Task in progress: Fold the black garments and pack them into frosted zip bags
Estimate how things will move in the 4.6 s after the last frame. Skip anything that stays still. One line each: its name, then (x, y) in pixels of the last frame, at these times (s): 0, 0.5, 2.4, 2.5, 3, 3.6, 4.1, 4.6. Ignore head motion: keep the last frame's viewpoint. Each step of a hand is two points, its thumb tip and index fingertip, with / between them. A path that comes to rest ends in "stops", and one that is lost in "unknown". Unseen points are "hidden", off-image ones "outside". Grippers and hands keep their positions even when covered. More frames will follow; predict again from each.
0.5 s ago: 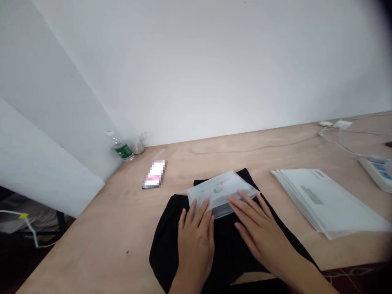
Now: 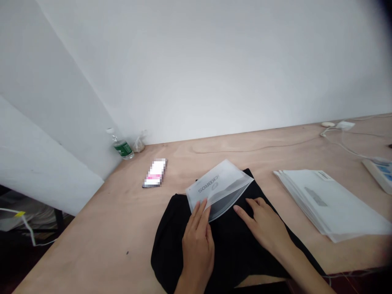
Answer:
black garment: (233, 225) (238, 222) hidden (240, 209) (240, 209) (234, 212) (234, 213) (234, 217)
frosted zip bag with logo: (218, 189) (213, 187) (244, 205) (241, 206) (240, 206) (234, 210) (235, 211) (235, 217)
left hand: (204, 223)/(212, 205) (201, 218)/(206, 198) (231, 243)/(252, 227) (229, 248)/(248, 232) (234, 228)/(239, 205) (232, 233)/(247, 216) (221, 239)/(226, 212) (208, 255)/(213, 233)
right hand: (239, 206)/(245, 200) (246, 211)/(247, 196) unknown

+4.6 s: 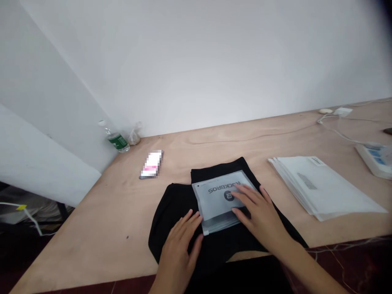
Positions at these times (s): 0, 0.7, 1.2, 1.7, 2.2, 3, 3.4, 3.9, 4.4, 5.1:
black garment: (227, 202) (227, 202) (226, 206) (224, 202) (224, 202) (235, 174) (240, 136) (239, 143) stops
frosted zip bag with logo: (227, 201) (227, 201) (226, 205) (224, 203) (224, 203) (231, 175) (240, 137) (240, 143) stops
black garment: hidden hidden hidden hidden hidden (232, 216) (232, 216) (222, 210) (226, 207) (228, 211)
left hand: (201, 236)/(205, 217) (191, 226)/(198, 229) (199, 222)/(200, 201) (237, 212)/(220, 185) (229, 210)/(211, 183) (199, 206)/(194, 186) (224, 226)/(220, 204) (194, 180)/(195, 177) (192, 169)/(191, 170) (193, 195)/(200, 193)
right hand: (232, 213)/(228, 196) (235, 226)/(222, 227) (252, 220)/(244, 200) (223, 203)/(222, 183) (222, 203)/(229, 180) (249, 154)/(245, 154) (245, 140)/(245, 139) (240, 154)/(240, 152) (244, 159)/(244, 159) (255, 178)/(246, 173)

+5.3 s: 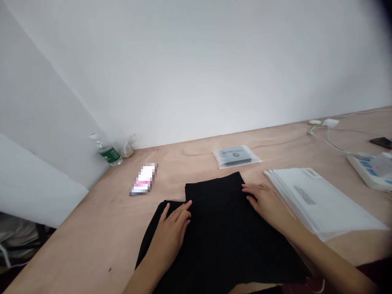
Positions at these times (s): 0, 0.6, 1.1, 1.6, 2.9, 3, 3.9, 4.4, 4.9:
black garment: (224, 241) (221, 242) (219, 227) (214, 228) (206, 232) (209, 230) (221, 223) stops
left hand: (187, 219)/(191, 221) outside (166, 250)/(168, 250) (168, 217)/(166, 221) (152, 237)/(144, 249) (164, 227)/(158, 235) (202, 229)/(183, 213) (215, 237)/(219, 211) (213, 241)/(224, 237)
right hand: (251, 196)/(241, 192) (289, 275)/(273, 246) (272, 213)/(268, 215) (263, 207)/(263, 196) (202, 284)/(189, 239) (202, 273)/(192, 236) (234, 232)/(215, 219) (240, 219)/(231, 208) (238, 222)/(235, 205)

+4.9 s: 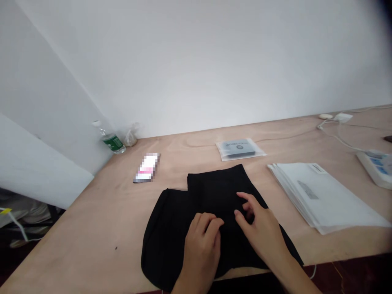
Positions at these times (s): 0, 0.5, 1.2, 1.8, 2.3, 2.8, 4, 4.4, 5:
black garment: (224, 211) (222, 209) (224, 209) (223, 214) (222, 219) (225, 215) (236, 213) (243, 207) hidden
frosted zip bag with barcode label: (323, 195) (323, 195) (323, 195) (326, 195) (216, 189) (200, 175) (205, 181) (216, 187) (227, 196)
left hand: (213, 229)/(225, 225) (218, 226)/(227, 217) (219, 215)/(222, 196) unknown
right hand: (238, 212)/(237, 196) (226, 207)/(220, 191) (238, 201)/(242, 180) (285, 189)/(287, 187) (231, 221)/(215, 203) (245, 202)/(244, 187) (244, 203)/(241, 193) (243, 200)/(242, 188) unknown

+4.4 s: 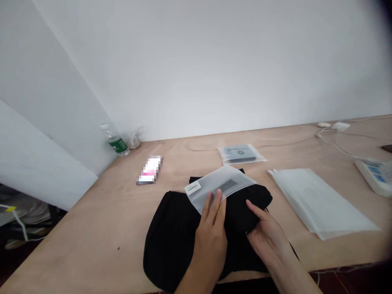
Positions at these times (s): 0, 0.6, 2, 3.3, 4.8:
black garment: (244, 209) hidden (221, 211) (224, 213) (220, 210)
frosted zip bag with barcode label: (219, 188) (230, 197) (221, 208) (222, 211) (219, 209)
left hand: (215, 220)/(228, 198) (220, 232)/(240, 214) (193, 239)/(202, 235) (185, 233)/(188, 234) (224, 223)/(211, 193)

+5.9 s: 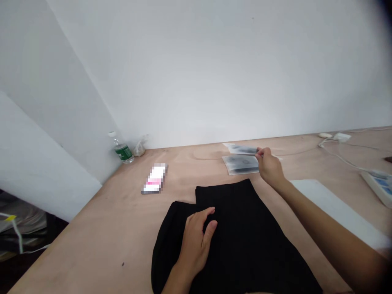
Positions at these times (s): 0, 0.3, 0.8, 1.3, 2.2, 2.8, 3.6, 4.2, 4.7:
black garment: (244, 149) (243, 161) (247, 161) stops
frosted zip bag with barcode label: (243, 149) (244, 161) stops
black garment: (236, 238) (236, 238) (234, 239) (234, 239) (233, 249) (233, 248) (229, 244) (224, 236) (223, 236)
left hand: (213, 221)/(214, 209) (214, 221)/(216, 212) (202, 193)/(201, 190) (197, 189)/(199, 189) outside/(200, 276) outside (187, 286)/(197, 276) (176, 222)/(173, 215) (174, 218)/(170, 215)
right hand: (257, 155)/(257, 154) (252, 166)/(250, 162) (247, 182)/(247, 177) (258, 187)/(256, 186) (300, 263)/(285, 246) (293, 240)/(289, 241) (268, 216)/(268, 217) (269, 215)/(268, 215) (267, 221)/(266, 212)

